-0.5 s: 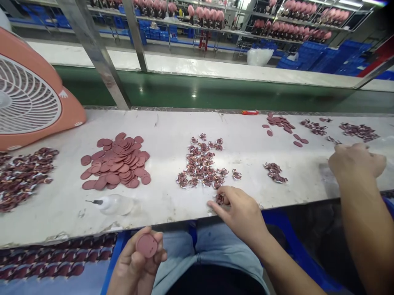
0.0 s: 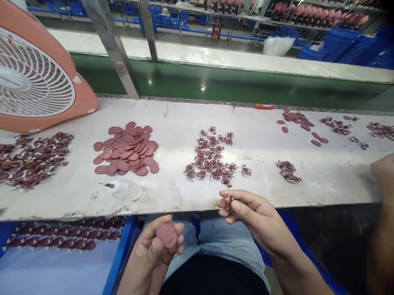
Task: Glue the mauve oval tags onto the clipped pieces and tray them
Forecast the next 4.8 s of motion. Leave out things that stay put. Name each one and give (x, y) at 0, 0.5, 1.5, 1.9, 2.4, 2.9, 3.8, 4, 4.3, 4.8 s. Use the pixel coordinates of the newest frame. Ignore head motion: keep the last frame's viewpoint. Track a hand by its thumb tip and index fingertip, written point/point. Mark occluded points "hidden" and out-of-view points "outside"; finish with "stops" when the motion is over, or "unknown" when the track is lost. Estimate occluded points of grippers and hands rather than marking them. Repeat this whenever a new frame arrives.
mauve oval tag: (167, 235) (174, 260) (174, 255) (174, 254) (174, 251) (174, 258) (178, 292) (175, 261) (176, 249) (173, 250)
small brown and white clipped piece: (227, 202) (185, 247) (175, 259) (176, 258) (175, 258) (175, 273) outside (178, 283) (176, 259) (172, 259)
left hand: (163, 236)/(167, 218) (168, 259)/(183, 242) (168, 250)/(184, 247) (168, 248)/(185, 248) (169, 246)/(184, 240) (171, 260)/(182, 248) outside/(185, 272) (171, 268)/(182, 248) (171, 248)/(185, 239) (168, 246)/(181, 242)
right hand: (230, 201)/(220, 196) (194, 252)/(184, 248) (189, 260)/(175, 267) (190, 261)/(178, 272) (188, 259)/(179, 265) (188, 269)/(185, 282) unknown

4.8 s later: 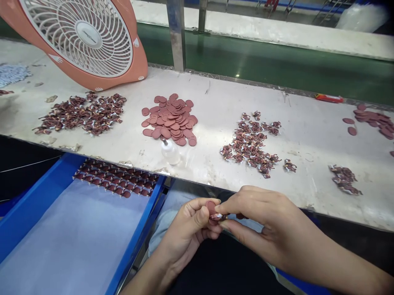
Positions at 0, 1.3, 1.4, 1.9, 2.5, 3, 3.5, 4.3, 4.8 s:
translucent glue bottle: (171, 153) (171, 153) (171, 153) (171, 153) (171, 153) (171, 153) (204, 165) (240, 194) (242, 183)
mauve oval tag: (211, 211) (174, 190) (145, 194) (128, 200) (128, 198) hidden hidden (131, 198) (131, 198)
small brown and white clipped piece: (218, 216) (167, 195) (139, 200) (121, 202) (122, 199) hidden hidden (127, 196) (127, 196)
mauve oval tag: hidden hidden hidden hidden hidden hidden (143, 136) (186, 205) (203, 197)
left hand: (209, 206)/(218, 208) (169, 197)/(169, 200) (142, 199)/(142, 200) (129, 201)/(126, 202) (129, 199)/(125, 200) (112, 164)/(110, 158) (143, 141)/(144, 142) (185, 208)/(187, 198) (189, 190)/(203, 173)
right hand: (227, 224)/(217, 220) (194, 213)/(189, 204) (198, 219)/(194, 211) (208, 210)/(200, 203) (210, 206)/(202, 201) (174, 169)/(182, 142) (193, 172)/(192, 163) (233, 200)/(239, 179) (221, 190)/(237, 164)

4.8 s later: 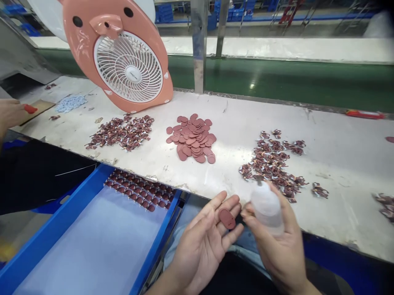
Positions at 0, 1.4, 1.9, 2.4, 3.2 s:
translucent glue bottle: (267, 208) (317, 224) (333, 267) (321, 264) (324, 268)
mauve oval tag: (227, 219) (218, 220) (227, 234) stops
left hand: (213, 210)/(226, 193) (215, 220)/(218, 205) (226, 242)/(227, 220) (228, 245)/(228, 221) (226, 242)/(226, 220)
right hand: (244, 213)/(260, 186) (320, 227)/(297, 204) (346, 287)/(304, 237) (325, 287)/(296, 235) (328, 290)/(298, 236)

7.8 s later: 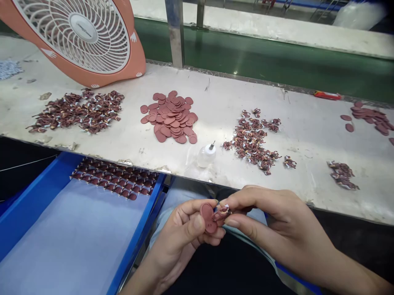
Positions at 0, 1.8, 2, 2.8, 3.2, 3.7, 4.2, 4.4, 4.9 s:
mauve oval tag: (209, 218) (209, 248) (206, 223) (203, 207) (202, 209) (198, 209) (188, 191) (169, 193) (137, 203)
small brown and white clipped piece: (222, 211) (217, 261) (216, 242) (208, 214) (208, 215) (202, 214) (178, 202) (161, 200) (131, 203)
left hand: (204, 214)/(216, 206) (224, 260)/(215, 229) (209, 237)/(212, 215) (205, 211)/(209, 202) (200, 211)/(208, 203) (193, 207)/(207, 205) (186, 206)/(182, 206) (162, 201)/(160, 204) (134, 204)/(134, 204)

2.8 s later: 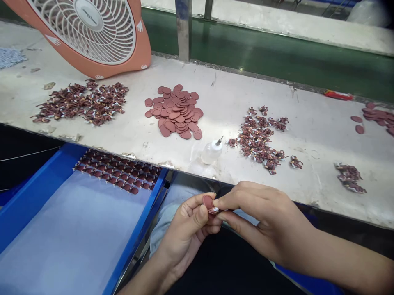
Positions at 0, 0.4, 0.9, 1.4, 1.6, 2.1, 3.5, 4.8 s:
translucent glue bottle: (211, 152) (211, 152) (211, 152) (211, 152) (211, 152) (211, 152) (211, 154) (250, 185)
mauve oval tag: (208, 203) (207, 205) (204, 205) (195, 186) (175, 188) (139, 196) hidden (143, 197)
small brown and white clipped piece: (214, 211) (214, 212) (208, 210) (183, 197) (164, 194) (132, 196) hidden (138, 195)
mauve oval tag: hidden hidden hidden hidden hidden hidden (161, 130) (192, 203)
left hand: (210, 207)/(214, 198) (205, 207)/(213, 199) (198, 202)/(212, 201) (191, 202)/(186, 201) (166, 196)/(164, 198) (136, 198)/(136, 198) (167, 131)/(161, 126) (181, 197)/(198, 195)
right hand: (224, 214)/(216, 213) (220, 226)/(211, 209) (213, 217)/(207, 207) (194, 205)/(191, 195) (185, 212)/(182, 204) (222, 191)/(216, 189) (203, 160)/(207, 144) (241, 191)/(246, 172)

